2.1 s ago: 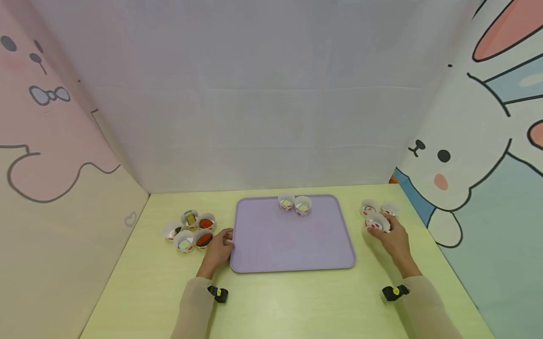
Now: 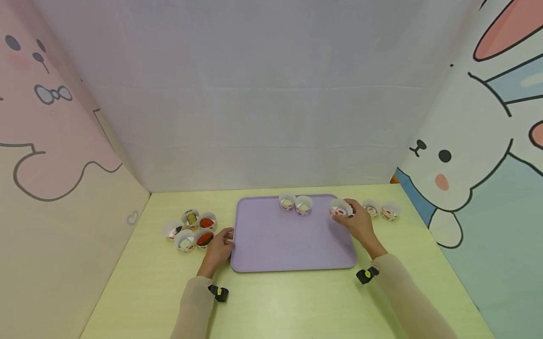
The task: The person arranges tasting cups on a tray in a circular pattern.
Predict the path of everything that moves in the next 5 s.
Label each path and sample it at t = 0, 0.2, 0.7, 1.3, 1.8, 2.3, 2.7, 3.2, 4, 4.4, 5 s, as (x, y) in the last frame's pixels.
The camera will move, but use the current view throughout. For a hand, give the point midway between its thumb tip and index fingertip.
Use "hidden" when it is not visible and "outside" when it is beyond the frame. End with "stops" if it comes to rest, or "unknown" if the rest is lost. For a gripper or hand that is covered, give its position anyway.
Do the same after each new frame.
white tasting cup with red-centered food: (340, 209) (336, 210) (326, 212) (320, 215) (318, 218) stops
right hand: (338, 209) (333, 210) (324, 212) (318, 215) (316, 218) (314, 217) (313, 217) (314, 213) (329, 208) (340, 204) (356, 200)

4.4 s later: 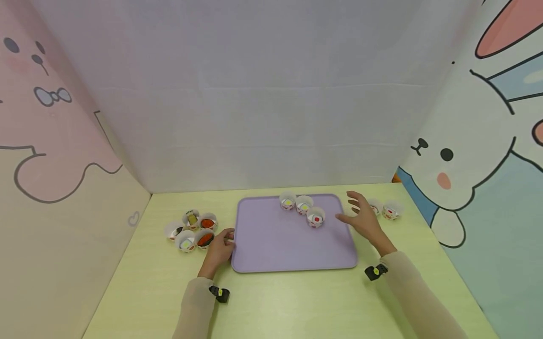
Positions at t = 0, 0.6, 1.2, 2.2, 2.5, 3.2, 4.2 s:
right hand: (341, 203) (358, 200) (377, 196) (397, 197) (400, 199) (397, 204) (392, 206)

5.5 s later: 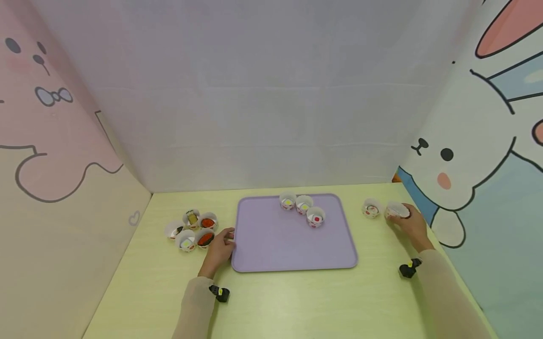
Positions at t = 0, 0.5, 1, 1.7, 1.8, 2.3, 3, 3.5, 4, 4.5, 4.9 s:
white tasting cup with red-centered food: (397, 212) (402, 209) (404, 205) (396, 201) (394, 201) (382, 205) (357, 215) (344, 222) (335, 227) (329, 231) (326, 234)
right hand: (394, 210) (400, 207) (401, 203) (393, 199) (390, 200) (377, 205) (354, 215) (341, 223) (332, 228) (327, 232) (324, 234)

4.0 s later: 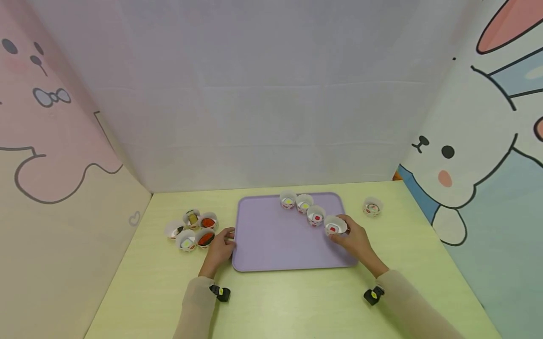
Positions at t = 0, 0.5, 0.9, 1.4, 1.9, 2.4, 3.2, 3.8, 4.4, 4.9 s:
white tasting cup with red-centered food: (335, 226) (330, 230) (326, 233) (319, 233) stops
right hand: (332, 227) (328, 231) (324, 233) (321, 235) (319, 235) (318, 234) (322, 229) (335, 212) (359, 199) (380, 193)

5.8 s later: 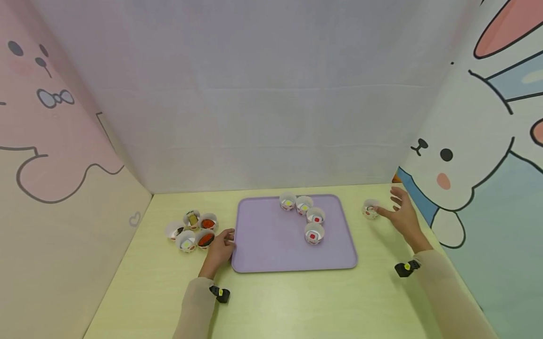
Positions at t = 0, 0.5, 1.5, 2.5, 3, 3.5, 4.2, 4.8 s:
white tasting cup with dark-rimmed sushi roll: (372, 209) (372, 209) (372, 208) (374, 208) (378, 206) (374, 205) (359, 209) (337, 221)
right hand: (384, 197) (379, 202) (370, 206) (371, 208) (374, 206) (371, 204) (356, 209) (333, 222)

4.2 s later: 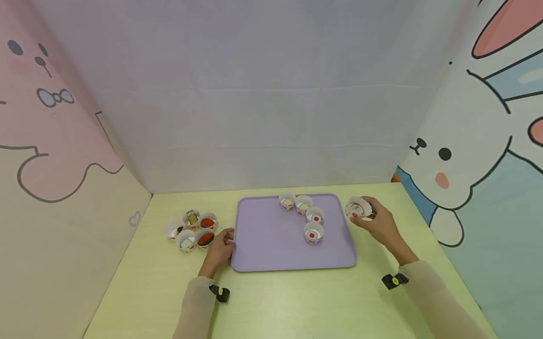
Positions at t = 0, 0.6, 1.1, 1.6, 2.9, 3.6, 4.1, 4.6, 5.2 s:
white tasting cup with dark-rimmed sushi roll: (358, 208) (336, 220) (320, 234) (308, 249) (300, 251) (297, 244) stops
right hand: (355, 208) (332, 221) (317, 235) (304, 250) (301, 253) (301, 250) (303, 251) (310, 243) (327, 227)

